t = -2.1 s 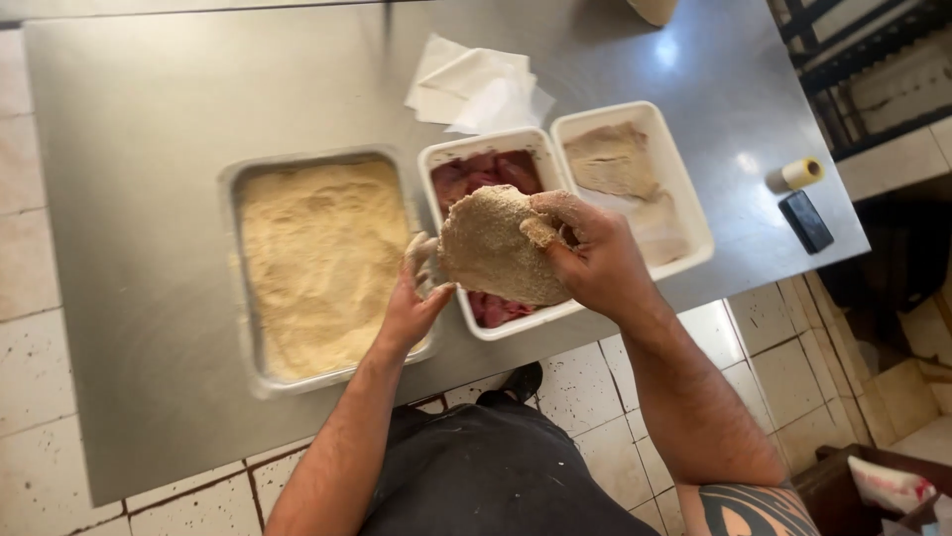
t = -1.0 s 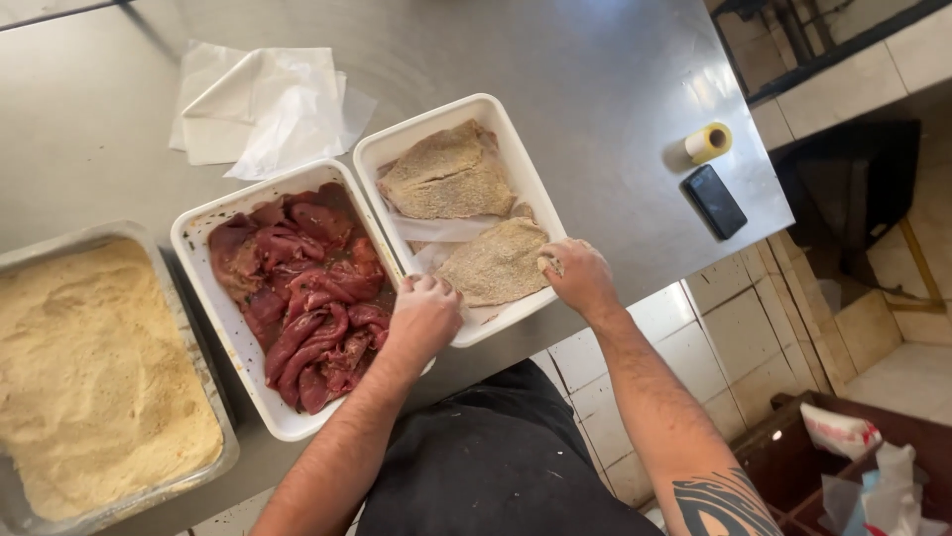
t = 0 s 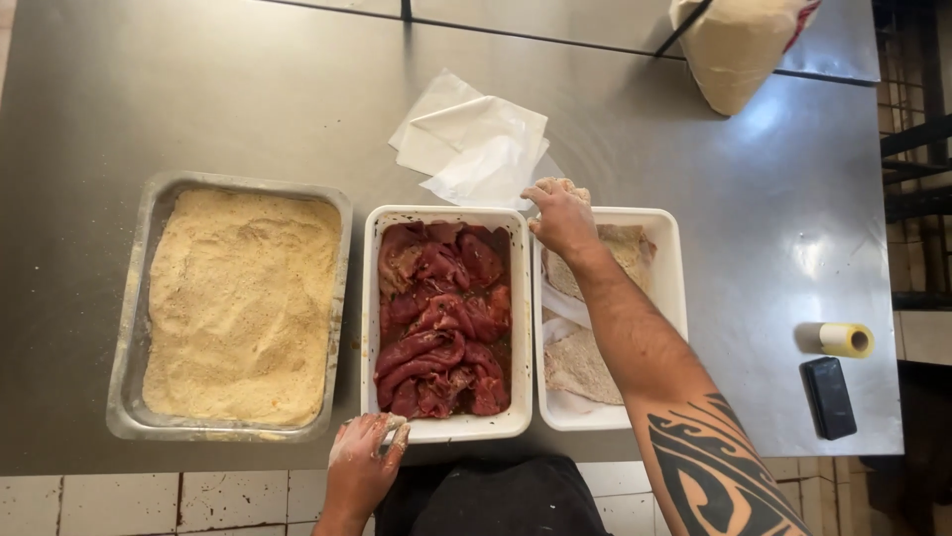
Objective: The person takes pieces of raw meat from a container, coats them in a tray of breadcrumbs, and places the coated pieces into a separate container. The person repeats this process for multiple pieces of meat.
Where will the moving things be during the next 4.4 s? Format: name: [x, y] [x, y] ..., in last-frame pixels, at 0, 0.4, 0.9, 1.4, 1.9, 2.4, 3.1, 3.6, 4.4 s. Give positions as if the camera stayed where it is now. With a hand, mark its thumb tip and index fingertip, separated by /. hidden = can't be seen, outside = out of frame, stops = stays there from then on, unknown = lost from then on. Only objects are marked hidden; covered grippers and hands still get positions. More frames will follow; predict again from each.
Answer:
translucent plastic sheet: [488, 173] [505, 180] [625, 302] [602, 354] [599, 353] [598, 355] [611, 373] stops
left hand: [404, 432]/[398, 422] [438, 354]/[438, 354] [605, 352]/[598, 339] [569, 371]/[553, 344] [580, 397]/[588, 357] [583, 389]/[578, 369] [444, 389]/[441, 389] [448, 386]/[443, 380] [440, 380]/[436, 378]
right hand: [528, 225]/[521, 195] [537, 200]/[538, 185] [651, 380]/[662, 368] [622, 425]/[625, 416] [678, 403]/[657, 341] [669, 398]/[651, 332] [462, 151]/[471, 154] [436, 154]/[439, 149] [419, 150]/[431, 149]

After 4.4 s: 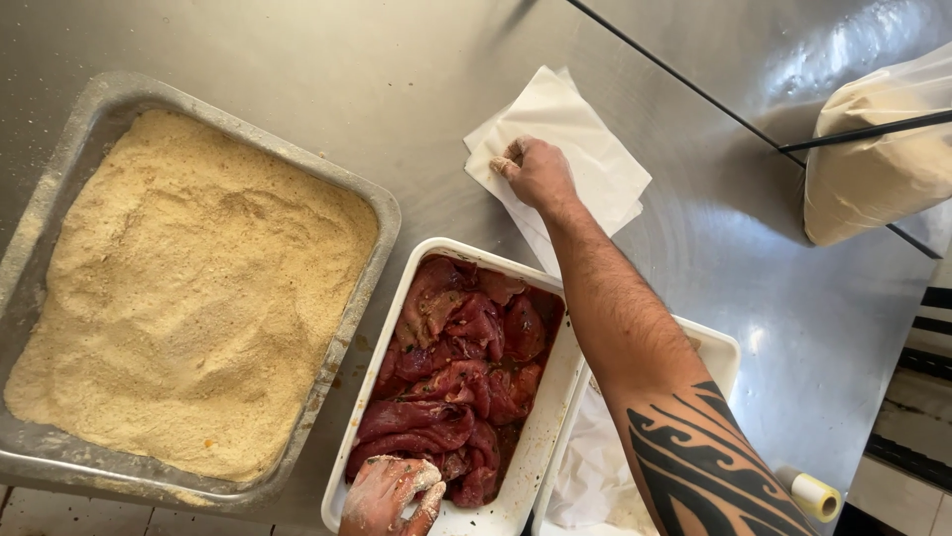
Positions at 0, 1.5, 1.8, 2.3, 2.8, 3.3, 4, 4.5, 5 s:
translucent plastic sheet: [562, 146] [648, 172] outside hidden outside hidden outside outside outside
translucent plastic sheet: hidden hidden hidden hidden hidden hidden [703, 523] [674, 419] [705, 438]
translucent plastic sheet: hidden [617, 156] [774, 253] outside outside outside [689, 506] [664, 410] [694, 429]
left hand: [439, 484]/[434, 478] [453, 480]/[450, 468] outside/[690, 513] outside outside outside outside [714, 448]/[720, 426] [723, 438]/[739, 414]
right hand: [497, 163]/[511, 166] [637, 156]/[631, 161] [832, 338]/[817, 335] outside outside outside outside outside [769, 527]/[784, 511]

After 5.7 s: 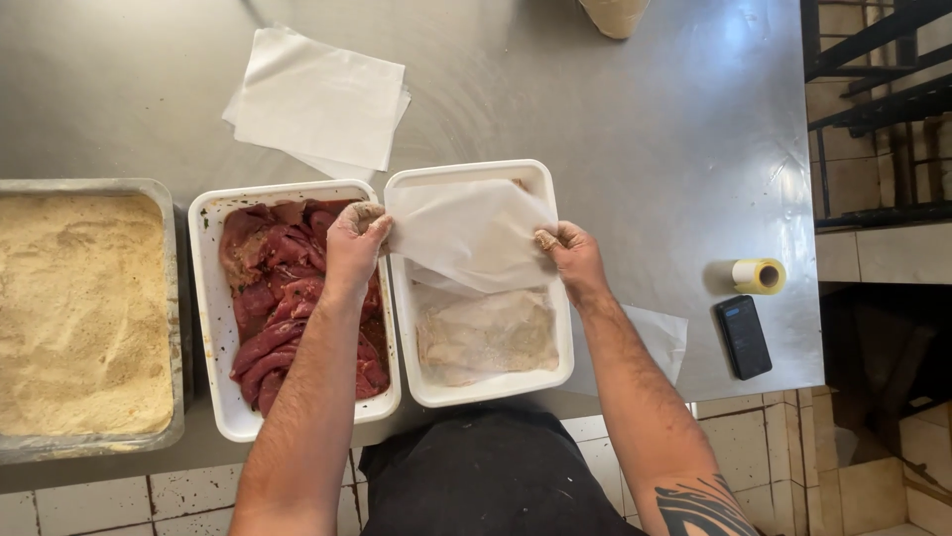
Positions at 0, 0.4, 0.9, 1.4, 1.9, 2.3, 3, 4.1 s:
slice of meat: hidden hidden hidden hidden hidden hidden [255, 347] [233, 370]
translucent plastic sheet: [469, 234] [533, 206] [640, 301] [624, 337] [623, 347] stops
translucent plastic sheet: [469, 234] [528, 205] [489, 243] [473, 236] [483, 239] [475, 240] stops
left hand: [392, 217]/[380, 210] [546, 259]/[527, 251] [443, 228]/[443, 214] [435, 239]/[404, 208] [518, 275]/[492, 224] [471, 328]/[455, 290] [265, 341]/[263, 342] [238, 367]/[239, 337]
right hand: [538, 234]/[542, 234] [524, 261]/[541, 253] [678, 315]/[690, 310] [652, 359]/[687, 344] [666, 367]/[711, 351] [639, 332]/[643, 329] [307, 413]/[311, 402] [287, 357]/[282, 337]

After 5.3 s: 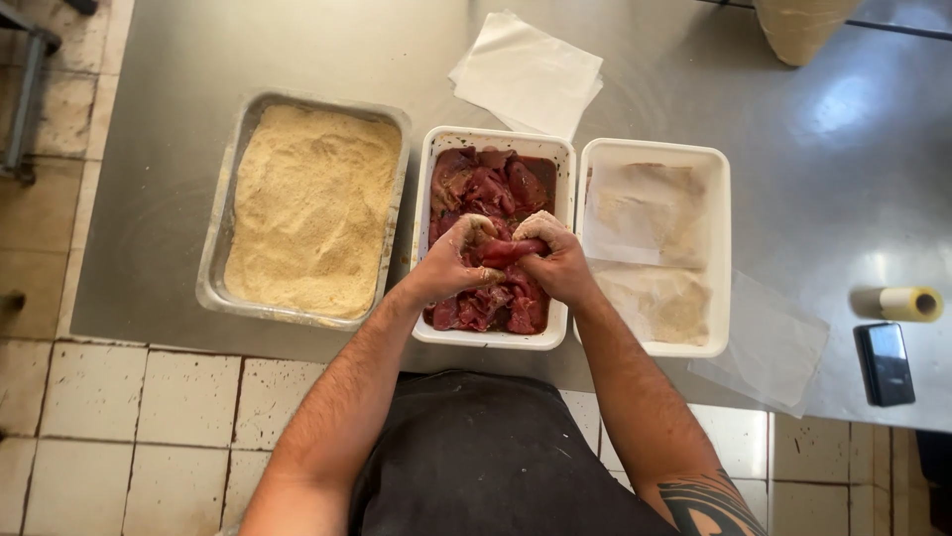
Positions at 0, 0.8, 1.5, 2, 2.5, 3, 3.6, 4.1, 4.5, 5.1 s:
slice of meat: [506, 252] [303, 197] [230, 125] [230, 125] [230, 125] [230, 125] [230, 125] hidden hidden hidden
left hand: [505, 277]/[495, 232] [278, 207]/[290, 186] [294, 220]/[290, 217] [249, 165]/[272, 158] [304, 169]/[307, 160] [314, 200]/[314, 186] [294, 256]/[299, 254] [279, 270]/[274, 261] [264, 262]/[260, 256] [285, 267]/[256, 231]
right hand: [512, 250]/[513, 244] [354, 200]/[347, 183] [320, 246]/[341, 243] [307, 159]/[309, 169] [295, 260]/[308, 226] [273, 285]/[293, 262] [279, 193]/[289, 203] [272, 214]/[301, 169] [194, 166]/[226, 128] [260, 217]/[266, 160]

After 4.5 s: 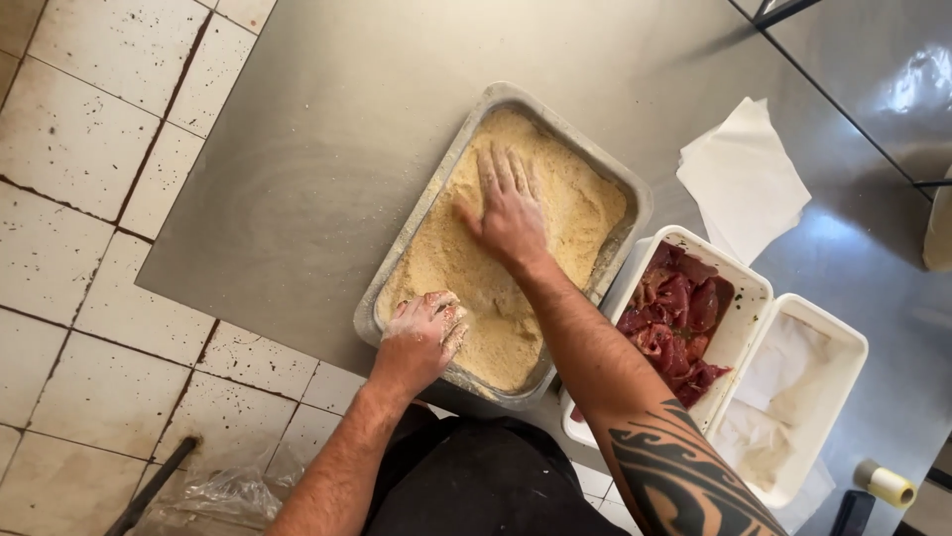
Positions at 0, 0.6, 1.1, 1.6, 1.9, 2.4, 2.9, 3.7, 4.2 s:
slice of meat: hidden hidden hidden hidden hidden [532, 204] [527, 247] [574, 275] [523, 254]
left hand: [467, 329]/[456, 312] [466, 324]/[446, 267] [494, 334]/[485, 296] [533, 281]/[538, 244] [534, 213]/[517, 218] [549, 172]/[523, 193] [520, 225]/[508, 199] [548, 346]/[557, 297] [482, 347]/[459, 285]
right hand: [441, 193]/[481, 146] [454, 251]/[491, 191] [567, 290]/[574, 255] [530, 308]/[516, 327] [486, 270]/[495, 287] [493, 219]/[490, 236] [526, 323]/[522, 332] [514, 403]/[510, 370] [473, 337]/[485, 320]

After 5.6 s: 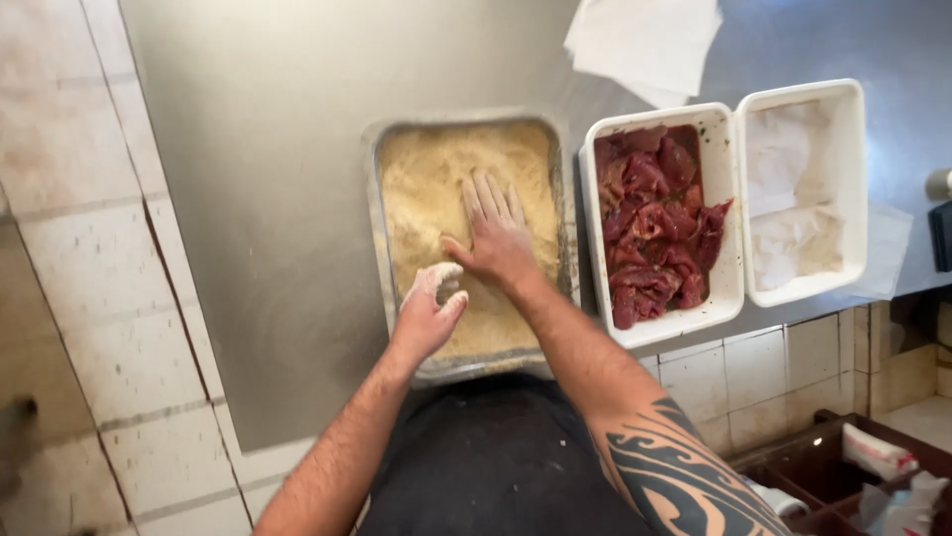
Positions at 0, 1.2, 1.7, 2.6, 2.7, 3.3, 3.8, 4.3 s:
slice of meat: hidden [519, 255] [538, 266] [833, 187] [817, 168] [788, 147] stops
left hand: [464, 297]/[459, 269] [516, 255]/[510, 234] [538, 270]/[534, 259] [890, 156]/[858, 136] [852, 136]/[825, 114] [851, 150]/[811, 134] [721, 266]/[709, 256] [726, 243]/[714, 211]
right hand: [439, 243]/[462, 180] [628, 386]/[638, 365] [701, 413]/[703, 400] [864, 207]/[857, 192] [858, 189]/[854, 181] [893, 179]/[895, 158] [787, 267]/[782, 258] [778, 343]/[771, 335]

